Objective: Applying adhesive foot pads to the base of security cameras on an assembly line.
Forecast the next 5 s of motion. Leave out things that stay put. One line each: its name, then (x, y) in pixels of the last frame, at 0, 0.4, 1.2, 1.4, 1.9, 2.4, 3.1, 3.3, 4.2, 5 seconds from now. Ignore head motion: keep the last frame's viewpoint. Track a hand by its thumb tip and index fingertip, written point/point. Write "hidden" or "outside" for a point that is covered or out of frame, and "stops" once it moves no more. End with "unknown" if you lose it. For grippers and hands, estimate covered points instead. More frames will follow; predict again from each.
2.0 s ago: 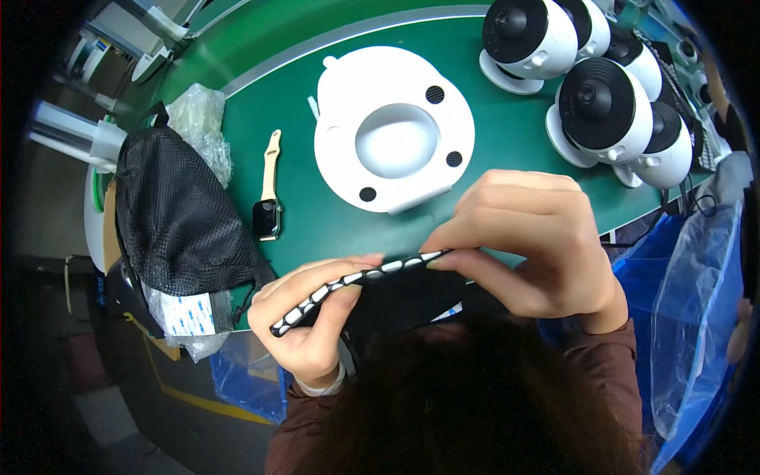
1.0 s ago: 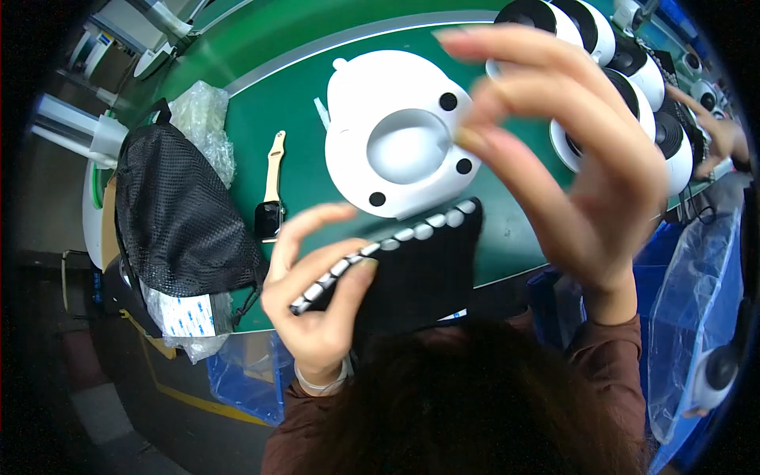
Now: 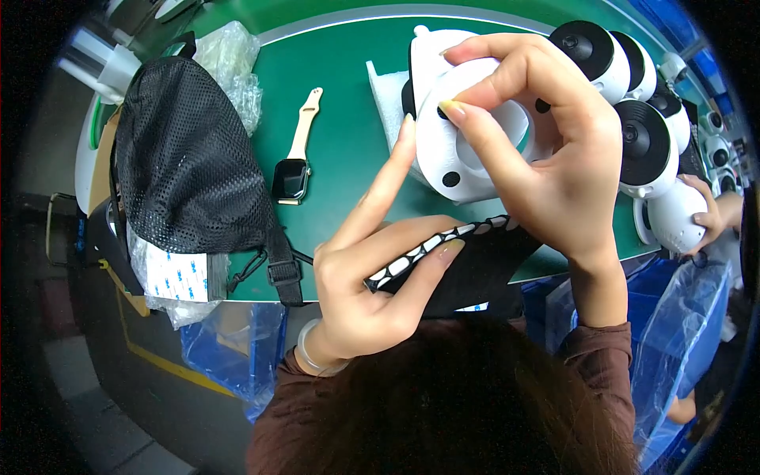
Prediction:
white dome security camera: (477, 115) (477, 115) (477, 115) (477, 115) (477, 115) (477, 115) (472, 105) (476, 110) outside outside
black sheet of adhesive foot pads: (463, 264) (466, 257) (456, 252) (457, 251) (459, 239) (457, 245) (469, 241) (456, 245) (419, 272) (427, 258)
small round black foot pad: (444, 110) (449, 109) (451, 126) (457, 124) (470, 109) (458, 118) (453, 119) hidden hidden hidden
left hand: (438, 252)/(445, 225) (435, 244)/(439, 222) (434, 229)/(437, 202) (433, 228)/(439, 202) (432, 215)/(433, 189) (439, 218)/(442, 191) (435, 214)/(437, 187) (423, 233)/(424, 206) (391, 272)/(400, 241) (393, 254)/(402, 231)
right hand: (458, 110)/(470, 99) (504, 98)/(493, 52) (484, 134)/(484, 118) (487, 136)/(489, 118) (495, 113)/(503, 93) (483, 114)/(488, 106) (456, 108)/(463, 86) (448, 83)/(456, 79) outside outside

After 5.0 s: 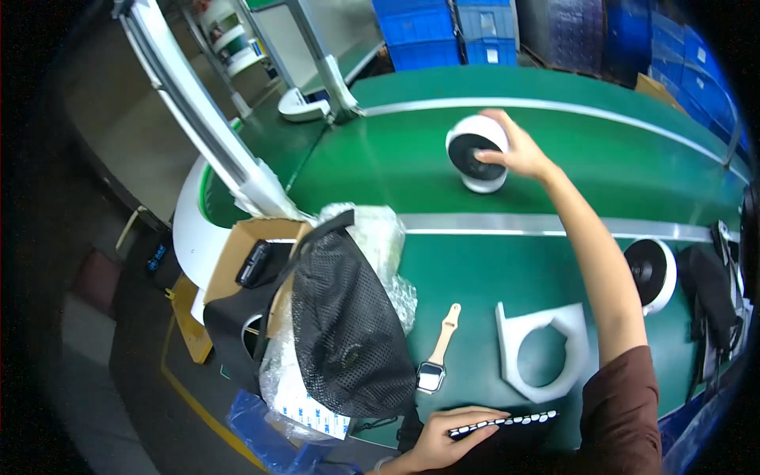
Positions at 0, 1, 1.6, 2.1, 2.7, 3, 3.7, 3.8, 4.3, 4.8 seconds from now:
white dome security camera: (477, 152) (565, 154) stops
black sheet of adhesive foot pads: (511, 432) (522, 469) (525, 451) (525, 450) (519, 441) (499, 423) (489, 321) (492, 320) (507, 280) (481, 281)
left hand: (490, 427)/(500, 414) (512, 467)/(522, 461) (515, 456)/(532, 444) (513, 453)/(527, 444) (505, 433)/(512, 424) (463, 394)/(465, 385) (495, 353)/(505, 317) (493, 345)/(495, 315) (481, 349)/(492, 316) (463, 349)/(466, 301)
right hand: (484, 160)/(481, 118) (448, 366)/(422, 352) (649, 319)/(683, 275) (630, 314)/(686, 272) (629, 316)/(682, 276) (627, 310)/(674, 269) (635, 307)/(653, 273) (634, 311)/(650, 281) (638, 316)/(655, 299) (635, 318)/(654, 302)

